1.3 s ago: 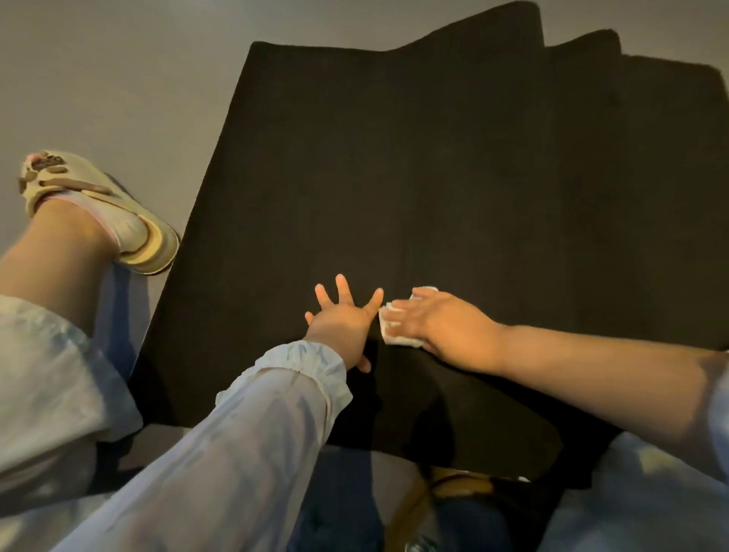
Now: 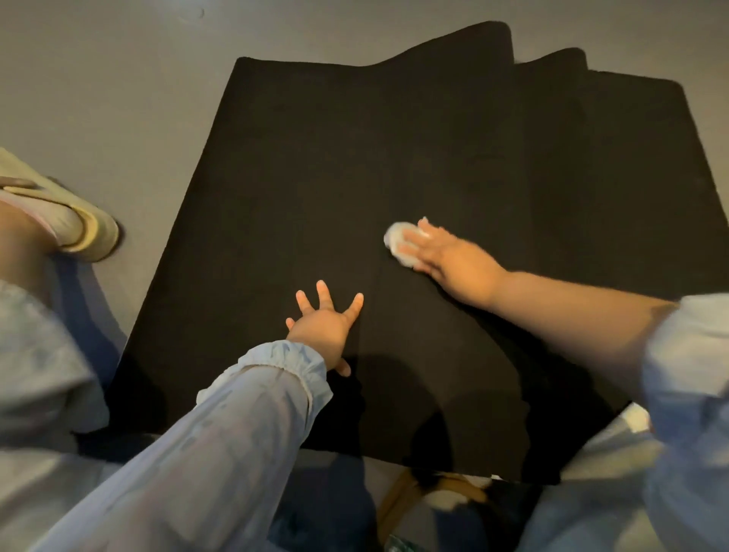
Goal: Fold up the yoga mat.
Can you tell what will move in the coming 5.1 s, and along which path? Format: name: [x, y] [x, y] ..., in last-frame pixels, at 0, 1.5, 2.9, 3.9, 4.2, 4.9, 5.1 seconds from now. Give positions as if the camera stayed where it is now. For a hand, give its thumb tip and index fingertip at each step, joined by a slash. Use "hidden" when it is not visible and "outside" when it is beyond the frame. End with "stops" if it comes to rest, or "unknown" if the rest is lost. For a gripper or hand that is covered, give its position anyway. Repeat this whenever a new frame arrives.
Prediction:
black yoga mat: [427, 245] [427, 245] [427, 245] [427, 245] [427, 245] [460, 272] [453, 278]
white cleaning wipe: [403, 242] [411, 439] [442, 444] [495, 349] [519, 362] [386, 310] [300, 348]
left hand: [339, 369]/[359, 293] [341, 372]/[357, 293] [380, 360]/[412, 299] [377, 356]/[413, 297] [383, 364]/[409, 295] [373, 284]/[396, 321] [312, 299]/[318, 316]
right hand: [418, 261]/[401, 237] [450, 458]/[407, 448] [498, 455]/[474, 458] [546, 418]/[508, 363] [510, 479]/[533, 376] [391, 413]/[357, 333] [281, 470]/[285, 354]

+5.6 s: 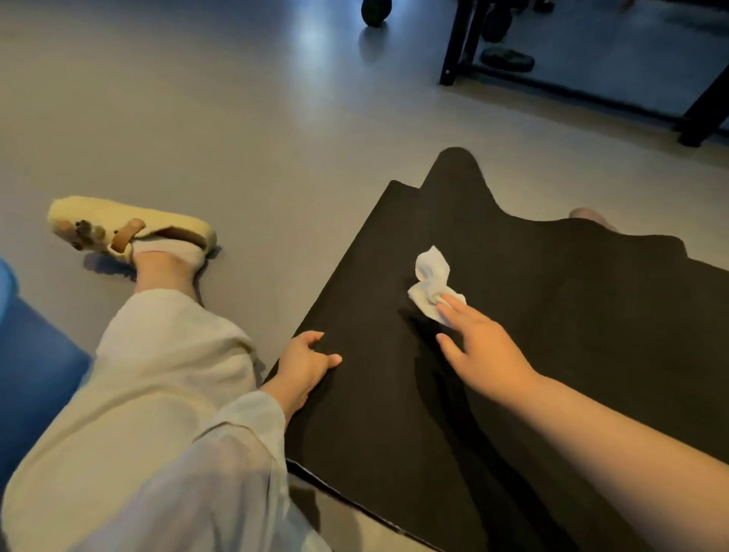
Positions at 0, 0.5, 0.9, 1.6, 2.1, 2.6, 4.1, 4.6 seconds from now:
white cleaning wipe: [433, 285] [363, 256] [344, 299] [358, 334] [360, 355] [390, 336] [417, 397] [388, 348]
left hand: [344, 358]/[325, 336] [339, 376]/[322, 357] [316, 354]/[319, 321] [305, 331]/[348, 302] [312, 336]/[360, 321] [314, 339]/[362, 319] [430, 394]/[440, 393] [375, 357]/[396, 329]
right hand: [434, 333]/[432, 295] [362, 282]/[367, 257] [350, 314]/[342, 302] [385, 347]/[371, 347] [362, 394]/[344, 375] [415, 359]/[402, 353] [444, 368]/[426, 365] [456, 450]/[462, 405]

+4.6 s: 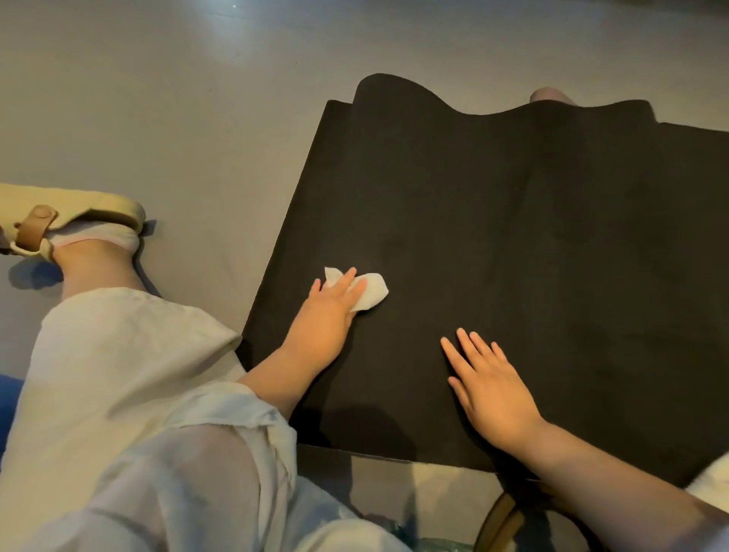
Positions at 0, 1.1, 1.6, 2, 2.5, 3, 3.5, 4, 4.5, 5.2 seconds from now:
white cleaning wipe: [359, 289] [395, 393] [438, 364] [432, 253] [379, 205] [375, 261] [389, 255] [439, 285] [451, 274] [441, 268]
left hand: [347, 302]/[364, 267] [394, 433]/[394, 371] [441, 360]/[444, 364] [375, 333]/[361, 291] [354, 330]/[345, 306] [349, 345]/[342, 325] stops
right hand: [447, 370]/[445, 328] [508, 395]/[491, 364] [433, 376]/[425, 329] [436, 261]/[435, 233] [386, 225]/[372, 204] [408, 269]/[381, 269] [422, 287]/[385, 262] [442, 242]/[415, 230] [476, 229]/[471, 212] [450, 313]/[432, 256]

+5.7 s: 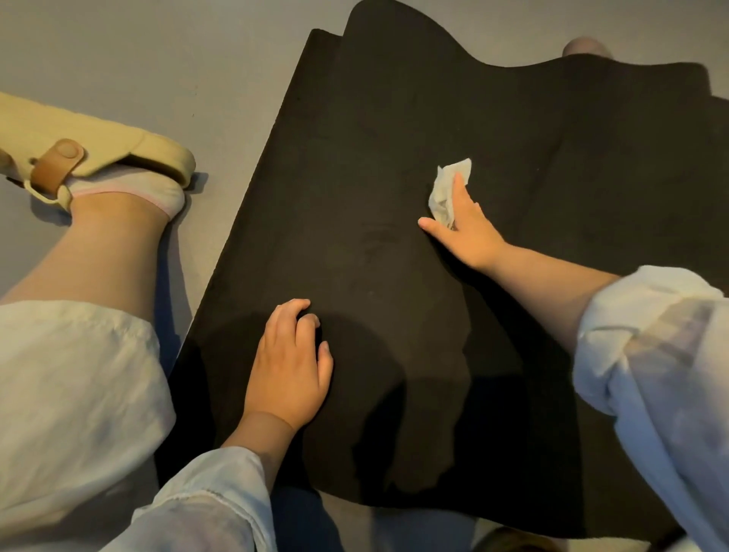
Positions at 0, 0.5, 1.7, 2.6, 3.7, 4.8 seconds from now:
white cleaning wipe: [448, 191] [409, 238] [442, 320] [392, 211] [531, 322] [487, 257]
left hand: [319, 350]/[311, 331] [320, 349]/[312, 331] [316, 343]/[309, 328] [341, 339]/[337, 320] [417, 353]/[427, 325] [415, 350]/[425, 326]
right hand: [421, 216]/[454, 175] [407, 251]/[401, 224] [460, 355]/[442, 308] [385, 223]/[386, 197] [526, 303]/[549, 282] [496, 276]/[476, 234]

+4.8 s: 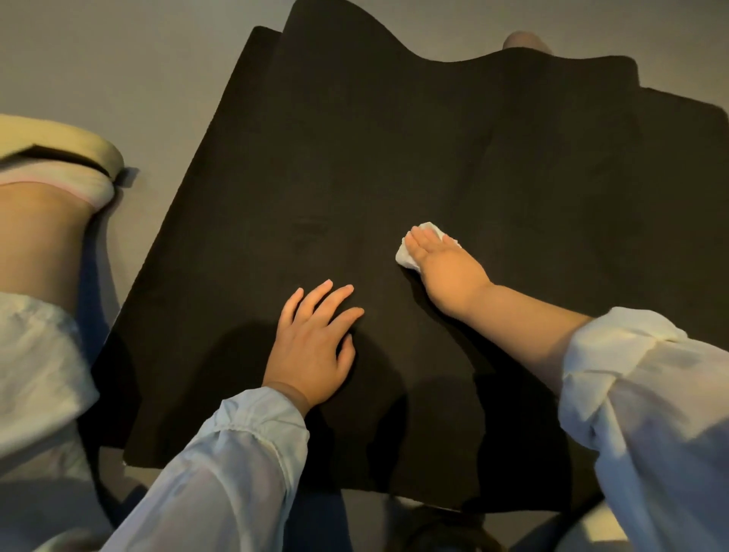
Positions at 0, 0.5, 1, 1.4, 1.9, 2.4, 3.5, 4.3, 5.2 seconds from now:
white cleaning wipe: [418, 246] [396, 452] [440, 212] [414, 288] [392, 399] [447, 442] [431, 422] [444, 419] [418, 379]
left hand: [345, 338]/[356, 314] [346, 333]/[356, 313] [347, 335]/[357, 315] [345, 334]/[356, 315] [361, 332]/[375, 294] [431, 423]/[425, 402] [445, 391]/[457, 350] [415, 375]/[439, 388] [419, 362]/[429, 354]
right hand: [428, 264]/[409, 224] [388, 479]/[353, 461] [453, 205]/[441, 204] [405, 328]/[388, 293] [394, 441]/[378, 444] [482, 332]/[448, 329] [500, 348]/[479, 380] [493, 342]/[477, 318] [431, 353]/[406, 368]

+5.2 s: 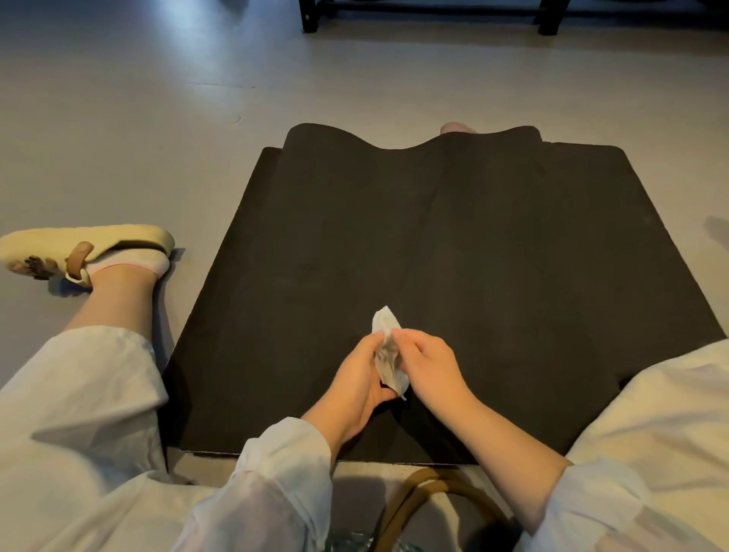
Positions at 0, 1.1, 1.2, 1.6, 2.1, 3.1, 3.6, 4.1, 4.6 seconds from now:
white cleaning wipe: [390, 352] [386, 250] [390, 256] [389, 334] [387, 444] [420, 253] [430, 377] [430, 276] [453, 245]
left hand: [387, 338]/[400, 339] [394, 267]/[398, 241] [400, 273]/[405, 249] [395, 358]/[409, 329] [390, 488]/[403, 458] [432, 257]/[428, 237] [434, 403]/[460, 378] [445, 295]/[448, 266] [463, 262]/[469, 248]
right hand: [393, 328]/[378, 343] [448, 332]/[453, 316] [447, 337]/[452, 315] [449, 336]/[450, 310] [460, 353]/[459, 328] [496, 361]/[489, 344] stops

